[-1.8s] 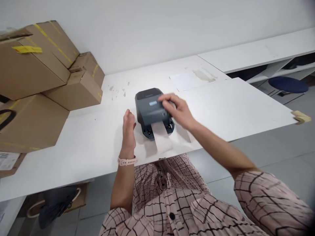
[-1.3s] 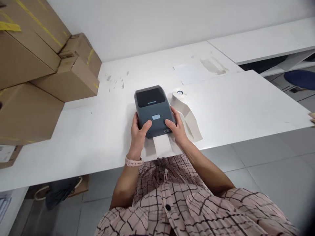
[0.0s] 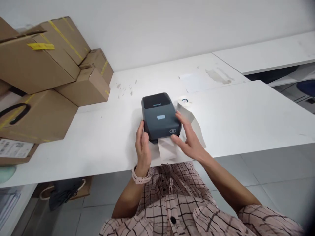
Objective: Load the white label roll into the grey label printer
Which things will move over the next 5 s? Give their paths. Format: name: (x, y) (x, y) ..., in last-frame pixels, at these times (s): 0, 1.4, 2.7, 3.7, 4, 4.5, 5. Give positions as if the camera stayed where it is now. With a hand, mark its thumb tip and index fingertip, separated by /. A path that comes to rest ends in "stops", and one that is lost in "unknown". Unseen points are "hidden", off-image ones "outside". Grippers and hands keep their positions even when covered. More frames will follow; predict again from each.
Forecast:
grey label printer: (160, 117) (155, 111) (158, 109) (155, 106) (154, 106) (156, 104) (159, 117)
large white label roll: (185, 105) hidden (184, 99) (157, 112) stops
small white paper roll: (167, 149) (165, 112) hidden (202, 112) stops
left hand: (144, 131)/(142, 119) (149, 118)/(138, 102) (149, 119)/(140, 103) (149, 116)/(142, 103) (156, 122)/(146, 110) (158, 129)/(141, 115) (151, 125)/(140, 116)
right hand: (170, 135)/(173, 113) (175, 120)/(162, 113) (182, 103)/(174, 95) (164, 146)/(152, 128) (166, 151)/(153, 132) (158, 25)/(150, 45) (171, 122)/(176, 108)

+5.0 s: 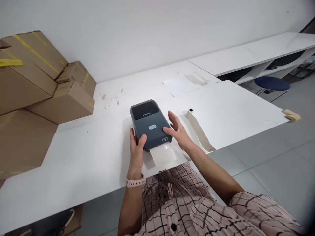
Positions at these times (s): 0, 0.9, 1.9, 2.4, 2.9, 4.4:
grey label printer: (150, 125) (151, 125) (150, 125) (146, 117) (146, 114) (146, 114)
large white label roll: (162, 155) (164, 155) (178, 106) stops
small white paper roll: (190, 113) (190, 113) (190, 113) (190, 113) hidden (197, 109)
left hand: (143, 134)/(130, 126) (161, 154)/(159, 158) (139, 146)/(133, 135) (133, 119)/(128, 111) (139, 127)/(133, 118) (138, 128)/(137, 119)
right hand: (163, 128)/(165, 114) (164, 129)/(164, 117) (170, 137)/(170, 121) (152, 87)/(149, 73) (134, 102)/(128, 90) (196, 115)/(190, 111)

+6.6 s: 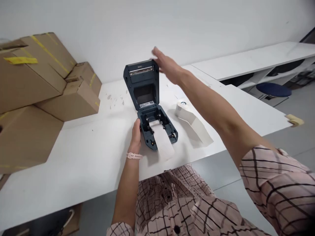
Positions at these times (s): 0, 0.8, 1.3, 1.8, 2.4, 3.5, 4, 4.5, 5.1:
grey label printer: (152, 113) (157, 124) (157, 123) (160, 122) (160, 121) (151, 115) stops
small white paper roll: (155, 124) (155, 124) (166, 152) (166, 155) (166, 155) (155, 125) (233, 108) (195, 110) (197, 111)
left hand: (140, 118)/(145, 120) (155, 132)/(147, 124) (164, 152)/(164, 162) (152, 151)/(152, 151) (138, 120)/(131, 111) (146, 126)/(130, 114) (146, 125)/(131, 114) stops

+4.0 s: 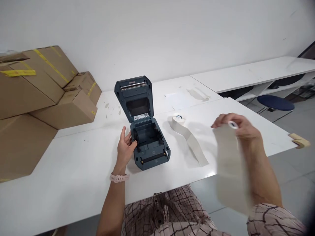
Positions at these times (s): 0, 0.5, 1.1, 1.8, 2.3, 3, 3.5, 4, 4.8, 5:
grey label printer: (145, 128) (144, 128) (145, 127) (143, 127) (144, 127) (144, 127) (144, 127) (145, 135) (149, 139) (149, 139)
large white label roll: (178, 122) (178, 122) (175, 119) (147, 135) stops
small white paper roll: (228, 127) (191, 125) stops
left hand: (138, 140)/(124, 127) (138, 140)/(125, 127) (138, 141)/(127, 127) (137, 142)/(128, 126) (137, 142)/(128, 127) (137, 141)/(132, 127) (146, 145)/(133, 129) (124, 155)/(117, 143) (143, 154)/(135, 142) (145, 165)/(130, 156)
right hand: (228, 129)/(220, 127) (194, 130)/(187, 125) (176, 120)/(171, 113) (150, 144)/(143, 135) (145, 151)/(139, 142) (152, 184)/(141, 156) (156, 120)/(152, 102) (158, 93)/(146, 97) (160, 147)/(164, 131) (160, 147)/(164, 131)

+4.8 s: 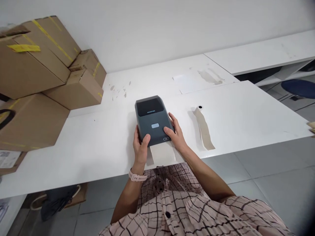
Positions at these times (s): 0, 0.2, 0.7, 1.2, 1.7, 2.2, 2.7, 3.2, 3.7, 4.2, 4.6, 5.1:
grey label printer: (153, 121) (153, 121) (154, 125) (154, 125) (153, 123) (149, 112) (150, 109) (150, 110) (150, 110) stops
large white label roll: (163, 154) (163, 154) (163, 158) (162, 160) (162, 160) (162, 160) (162, 160) (159, 111) (177, 101) stops
small white paper roll: (199, 110) (199, 110) (199, 110) (199, 110) (199, 110) (199, 110) (199, 110) (199, 110) (199, 110) (198, 112) (151, 117) (149, 120)
left hand: (148, 133)/(140, 123) (149, 143)/(135, 135) (163, 156)/(160, 160) (141, 140)/(137, 129) (137, 139)/(135, 125) (143, 120)/(137, 114) (141, 124)/(140, 115) stops
right hand: (164, 128)/(168, 113) (164, 127)/(168, 113) (164, 130)/(168, 111) (162, 135)/(162, 121) (171, 134)/(170, 117) (145, 68)/(150, 54) (142, 107)/(136, 94) (164, 118)/(146, 103) (178, 104)/(173, 93) (200, 114)/(194, 110) (151, 119)/(146, 118) (151, 126)/(148, 125)

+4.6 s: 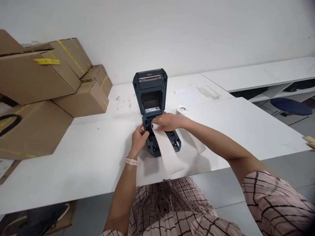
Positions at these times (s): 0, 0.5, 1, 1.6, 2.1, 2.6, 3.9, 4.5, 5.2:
grey label printer: (157, 118) (156, 117) (155, 118) (155, 118) (155, 117) (157, 117) (156, 118) (161, 126) (160, 131)
left hand: (148, 132)/(145, 124) (149, 132)/(145, 124) (152, 130)/(146, 123) (152, 131)/(147, 123) (153, 130)/(147, 123) (153, 130)/(147, 122) (148, 126)/(147, 123) (134, 124)/(138, 121) (156, 140)/(146, 131)
right hand: (158, 128)/(153, 127) (159, 135)/(154, 134) (162, 151)/(154, 145) (166, 151)/(161, 147) (165, 152)/(160, 147) (164, 154)/(161, 146) (186, 100)/(181, 88) (180, 97)/(167, 102) (174, 137)/(174, 125)

